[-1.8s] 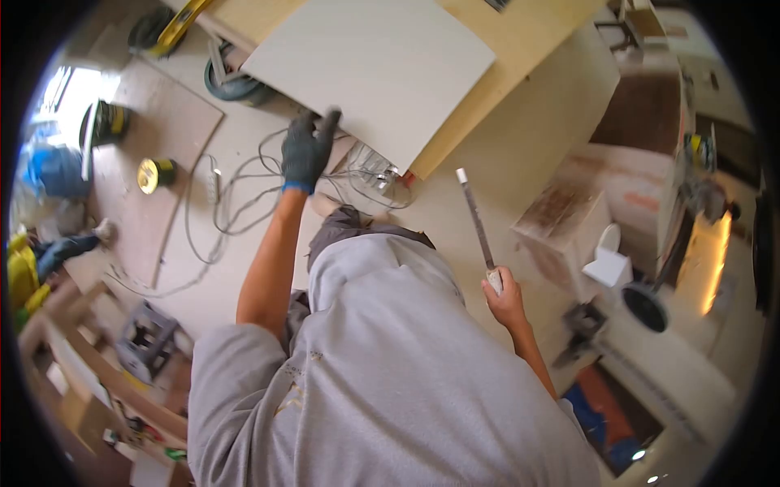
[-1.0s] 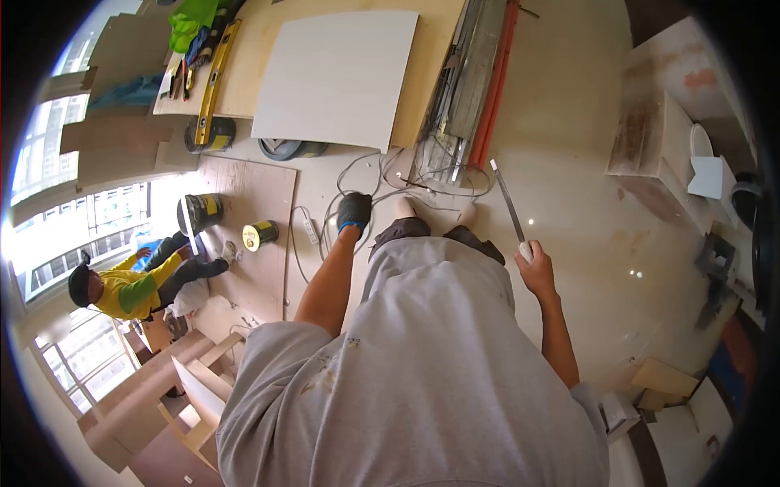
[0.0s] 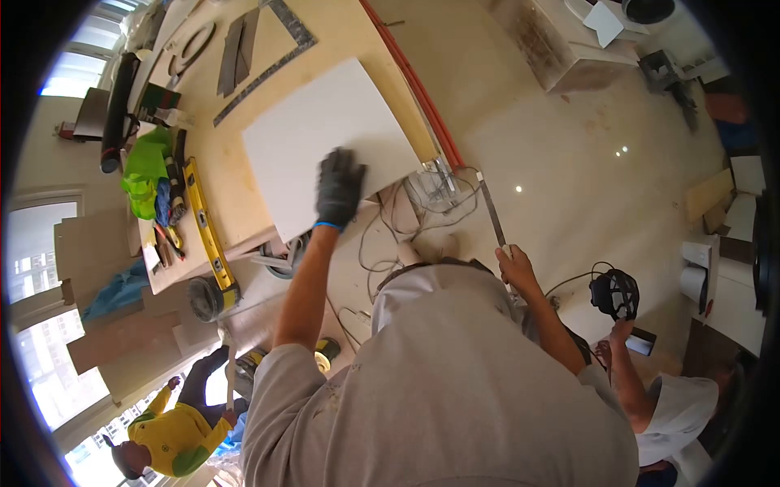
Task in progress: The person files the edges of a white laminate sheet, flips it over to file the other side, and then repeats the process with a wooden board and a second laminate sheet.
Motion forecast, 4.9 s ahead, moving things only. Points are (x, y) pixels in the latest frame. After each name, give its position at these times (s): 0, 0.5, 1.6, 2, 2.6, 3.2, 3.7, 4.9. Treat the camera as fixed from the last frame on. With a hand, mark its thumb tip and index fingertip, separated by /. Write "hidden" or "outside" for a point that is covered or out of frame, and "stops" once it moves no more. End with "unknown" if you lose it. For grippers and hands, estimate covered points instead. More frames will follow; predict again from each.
white laminated panel: (329, 146) (335, 153) (360, 151) (358, 149) (363, 141) (360, 141) (357, 148) (358, 152)
metal file with white handle: (496, 225) (434, 226) (453, 108) (413, 88) (410, 86) (423, 101) (450, 119) (421, 78)
left hand: (356, 174)/(351, 162) (280, 134)/(257, 121) (397, 104)/(385, 83) (402, 77)/(399, 74) (406, 72)/(405, 70) (413, 79)/(415, 69) stops
right hand: (497, 250)/(501, 257) (415, 230)/(412, 231) (455, 143)/(460, 139) (434, 110)/(431, 106) (428, 105)/(426, 103) (426, 117)/(426, 114) (447, 134)/(448, 130) (422, 96)/(431, 85)

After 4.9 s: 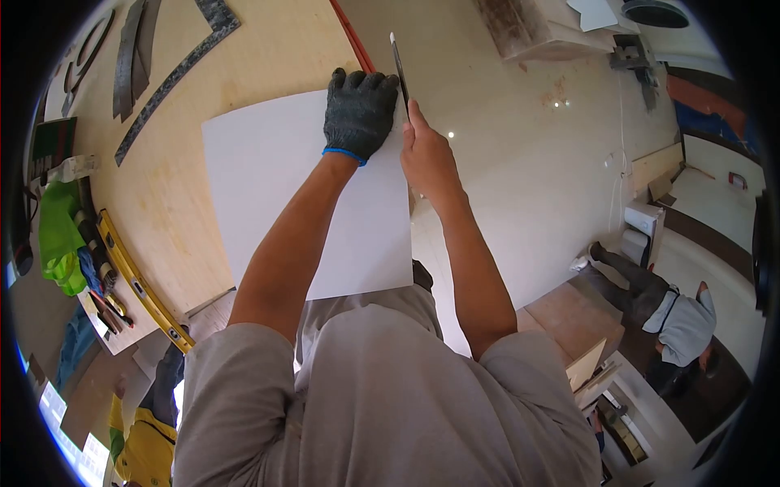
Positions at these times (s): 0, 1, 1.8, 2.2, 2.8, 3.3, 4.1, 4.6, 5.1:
white laminated panel: (311, 195) (325, 191) (319, 194) (310, 195) (318, 193) (320, 188) (323, 181) (323, 187) (324, 189)
metal file with white handle: (405, 100) (408, 127) (410, 127) (427, 174) (458, 110) (406, 52) (398, 80) (403, 50) (401, 72)
right hand: (408, 133)/(417, 108) (415, 146)/(414, 134) (409, 142)/(414, 124) (426, 181)/(418, 168) (461, 125)/(444, 110) (389, 19)/(387, 25) (381, 42)/(389, 53) (382, 23)/(388, 31) (384, 43)/(391, 53)

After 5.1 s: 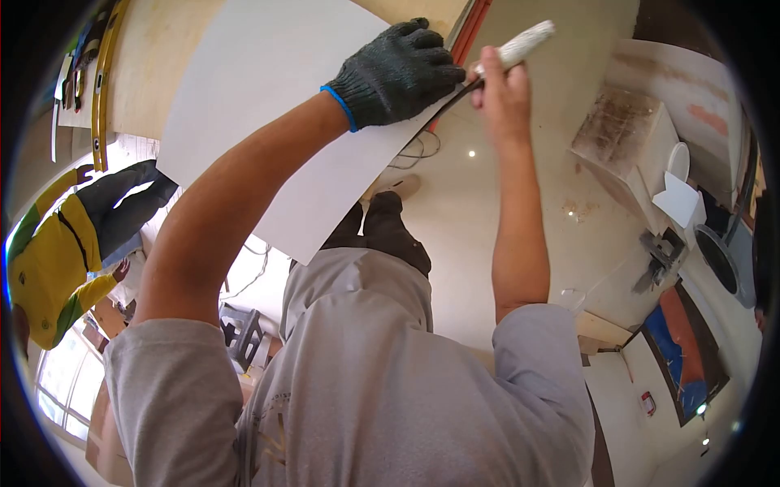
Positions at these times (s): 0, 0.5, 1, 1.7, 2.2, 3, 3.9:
metal file with white handle: (478, 79) (507, 62) (502, 63) (510, 62) (502, 75) (494, 69) (604, 117)
right hand: (492, 39)/(488, 54) (510, 26)/(505, 42) (510, 26)/(505, 40) (510, 30)/(505, 43) (519, 39)/(517, 49) (512, 32)/(511, 42) (608, 98)/(601, 98)

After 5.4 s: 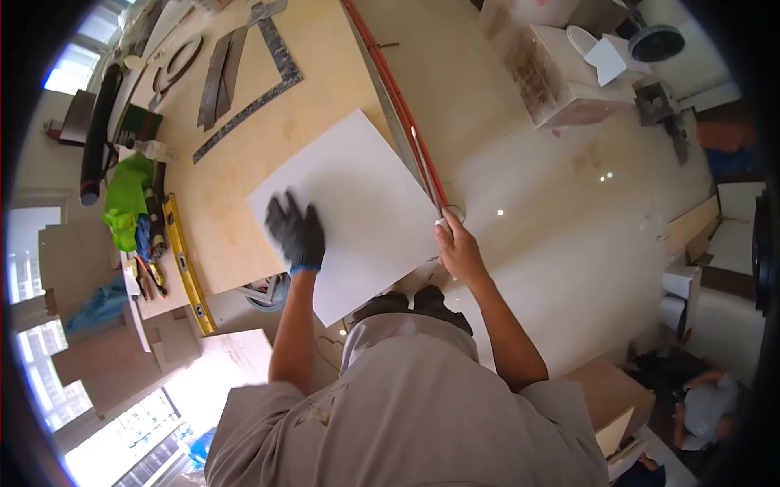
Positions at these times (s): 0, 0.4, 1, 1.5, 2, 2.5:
metal file with white handle: (435, 201) (429, 189) (423, 150) (417, 172) (423, 201) (435, 259)
left hand: (313, 202)/(287, 187) (378, 138)/(359, 121) (380, 138)/(368, 121) stops
right hand: (435, 229)/(441, 213) (430, 199)/(433, 192) (420, 165)/(425, 160) (416, 171)/(418, 170) (419, 195)/(423, 189) (432, 245)/(435, 239)

